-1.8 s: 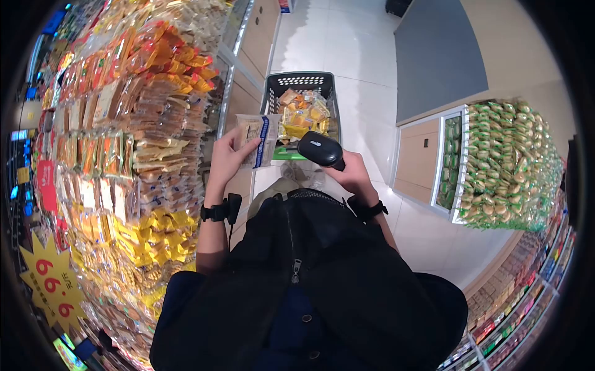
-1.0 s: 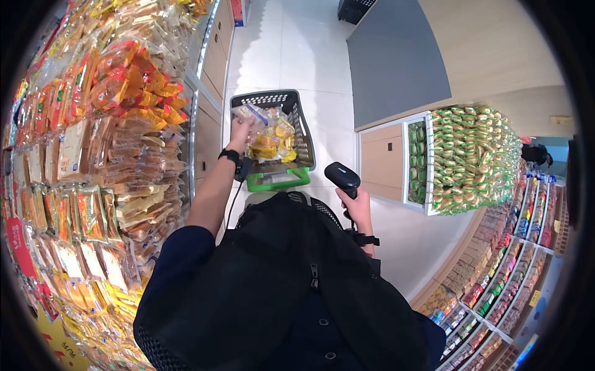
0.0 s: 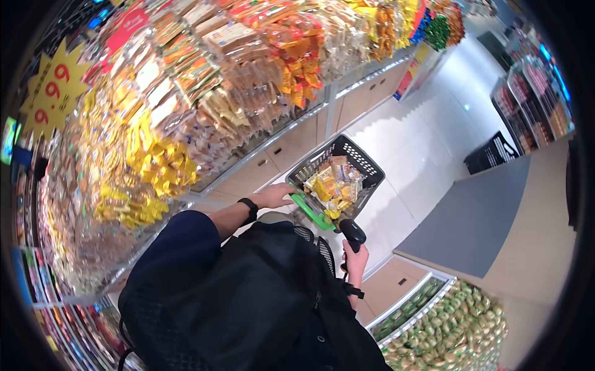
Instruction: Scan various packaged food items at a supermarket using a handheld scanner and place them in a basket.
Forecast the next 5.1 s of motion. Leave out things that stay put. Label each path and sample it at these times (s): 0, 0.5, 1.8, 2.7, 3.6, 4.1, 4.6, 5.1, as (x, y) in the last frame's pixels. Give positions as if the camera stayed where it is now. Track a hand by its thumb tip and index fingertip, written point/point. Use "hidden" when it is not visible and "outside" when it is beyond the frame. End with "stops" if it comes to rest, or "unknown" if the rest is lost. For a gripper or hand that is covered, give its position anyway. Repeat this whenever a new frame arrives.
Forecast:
black handheld barcode scanner: (352, 232) (342, 218) (334, 199) (352, 203) (342, 192) (312, 184) (324, 194) (369, 220)
green-backed snack packet: hidden hidden (168, 49) (284, 112) (303, 130) (306, 144) (316, 156) (334, 167)
left hand: (293, 201)/(297, 191) (227, 121)/(224, 115) (165, 62)/(160, 56) (271, 128)/(270, 120) (287, 132)/(289, 131) (294, 134)/(296, 138) (306, 144)/(307, 149) (326, 158)/(326, 161)
right hand: (344, 239)/(347, 240) (337, 227)/(340, 228) (324, 205)/(328, 205) (342, 212)/(345, 213) (326, 204)/(332, 199) (305, 198)/(313, 185) (317, 210)/(325, 195) (365, 233)/(373, 224)

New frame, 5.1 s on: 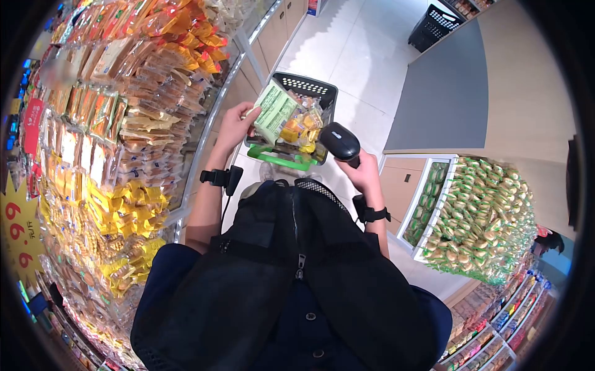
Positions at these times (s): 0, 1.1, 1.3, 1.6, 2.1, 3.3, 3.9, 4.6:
black handheld barcode scanner: (339, 142) (361, 167) (335, 166) (315, 173) (275, 180) (277, 154) (286, 120) (297, 97)
black shopping basket with green handle: (296, 119) (290, 118) (293, 119) (292, 118) (311, 68) stops
clear toast packet with blue print: (111, 58) (111, 58) (111, 58) (111, 58) (111, 58) (111, 58) (111, 58) (117, 41)
left hand: (261, 106)/(263, 109) (280, 162)/(282, 149) (270, 165)/(271, 149) (259, 172)/(257, 155) (219, 167)/(217, 157) (122, 108)/(118, 105) (108, 79)/(98, 76) (96, 61)/(91, 56)
right hand: (342, 157)/(346, 144) (359, 180)/(362, 171) (336, 179)/(340, 168) (317, 185)/(319, 175) (276, 190)/(285, 181) (279, 158)/(284, 153) (289, 127)/(292, 127) (299, 100)/(301, 100)

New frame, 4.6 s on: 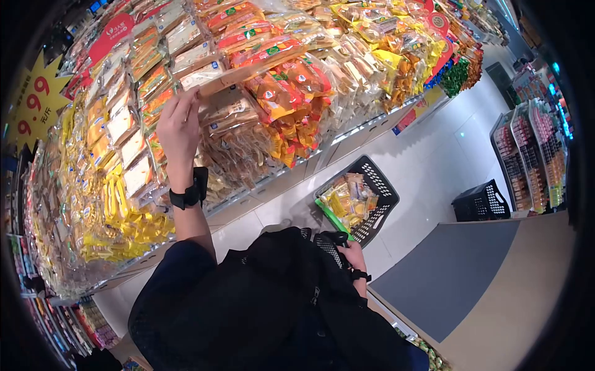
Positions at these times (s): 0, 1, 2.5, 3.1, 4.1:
black handheld barcode scanner: (335, 238) (402, 226) (384, 242) (408, 250) (400, 261)
clear toast packet with blue print: (232, 76) (356, 176) (358, 205) (377, 194) (380, 192)
left hand: (197, 97)/(196, 85) (347, 156)/(342, 152) (372, 174)/(373, 177) (377, 170)/(376, 171) (376, 180)/(374, 180)
right hand: (335, 243)/(336, 242) (395, 238)/(396, 236) (384, 260)/(388, 242) (402, 262)/(405, 258) (394, 271)/(400, 266)

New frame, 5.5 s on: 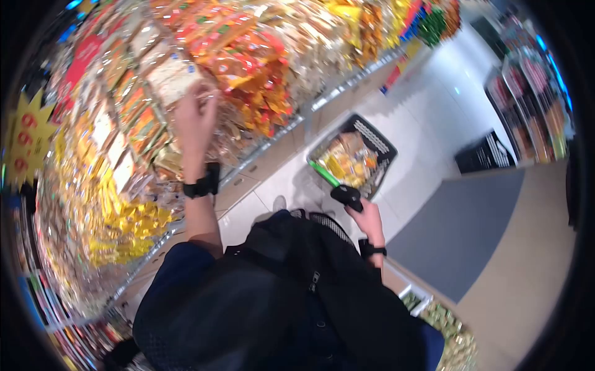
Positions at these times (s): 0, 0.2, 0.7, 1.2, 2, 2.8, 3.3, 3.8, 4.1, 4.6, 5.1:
black handheld barcode scanner: (347, 196) (338, 194) (321, 193) (331, 189) (343, 169) (353, 181) (352, 180) (361, 185) (362, 184) (353, 187) (361, 185)
clear toast packet with blue print: (178, 82) (178, 82) (188, 84) (189, 80) (208, 84) (286, 102) (301, 114) (313, 111) (309, 116) (320, 132) (332, 137)
left hand: (217, 91)/(206, 81) (195, 103)/(178, 86) (192, 101)/(183, 91) (180, 98)/(174, 85) (186, 109)/(178, 104) (266, 121)/(257, 109) (290, 141)/(290, 112) (293, 116)/(303, 113) (307, 134)/(305, 119) (319, 152)/(317, 134) (331, 156)/(327, 138)
right hand: (347, 207)/(353, 200) (337, 205)/(344, 198) (319, 202)/(327, 198) (332, 201)/(338, 192) (338, 183)/(340, 181) (348, 195)/(351, 192) (346, 194)/(350, 190) (355, 196)/(359, 194) (357, 197)/(359, 193) (348, 204)/(353, 192) (357, 201)/(361, 190)

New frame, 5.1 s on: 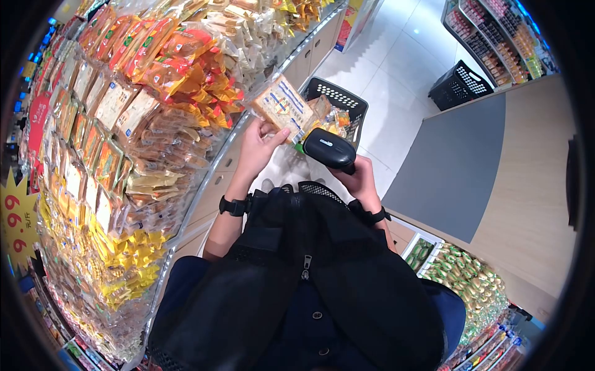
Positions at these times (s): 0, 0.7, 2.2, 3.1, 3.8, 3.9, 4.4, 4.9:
black handheld barcode scanner: (329, 149) (363, 148) (338, 161) (321, 163) (325, 145) (327, 145) (341, 149) (344, 150)
clear toast packet with blue print: (283, 109) (316, 105) hidden hidden hidden hidden hidden hidden
orange and red snack bag: hidden hidden (148, 40) (149, 32) (188, 82) (207, 85) (244, 89) (260, 89)
left hand: (287, 128)/(279, 111) (318, 116)/(312, 105) (191, 100)/(194, 98) (145, 44)/(133, 26) (201, 106)/(185, 80) (203, 99)/(207, 79) (224, 82)/(245, 69) (261, 97)/(249, 80)
right hand: (330, 167)/(331, 154) (363, 163)/(364, 154) (340, 175)/(342, 166) (322, 178)/(326, 167) (324, 162)/(326, 157) (325, 163)/(328, 158) (339, 167)/(342, 161) (341, 170)/(344, 155)

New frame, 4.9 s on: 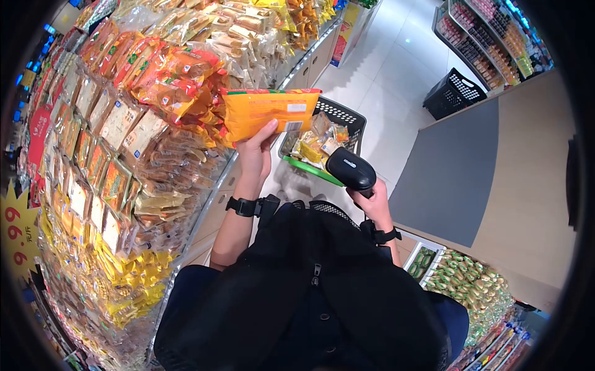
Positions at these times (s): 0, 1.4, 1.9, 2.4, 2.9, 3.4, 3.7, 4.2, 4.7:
black handheld barcode scanner: (351, 170) (359, 160) (358, 164) (366, 163) (390, 175) (410, 189) (409, 188) (389, 178) (371, 172)
orange and red snack bag: (270, 113) (310, 121) (313, 124) (310, 125) (313, 150) (340, 137) (352, 141) stops
left hand: (272, 121)/(259, 104) (325, 134)/(319, 118) (325, 137)/(317, 121) (313, 132)/(312, 112) (308, 143)/(319, 135) (336, 141)/(340, 129) (330, 170)/(325, 156) (315, 174)/(310, 162) (315, 176)/(303, 172)
right hand: (348, 189)/(350, 175) (356, 181)/(361, 166) (354, 180)/(358, 166) (362, 180)/(368, 166) (387, 186)/(392, 177) (406, 199)/(409, 195) (405, 201)/(409, 192) (389, 191)/(390, 184) (373, 185)/(374, 178)

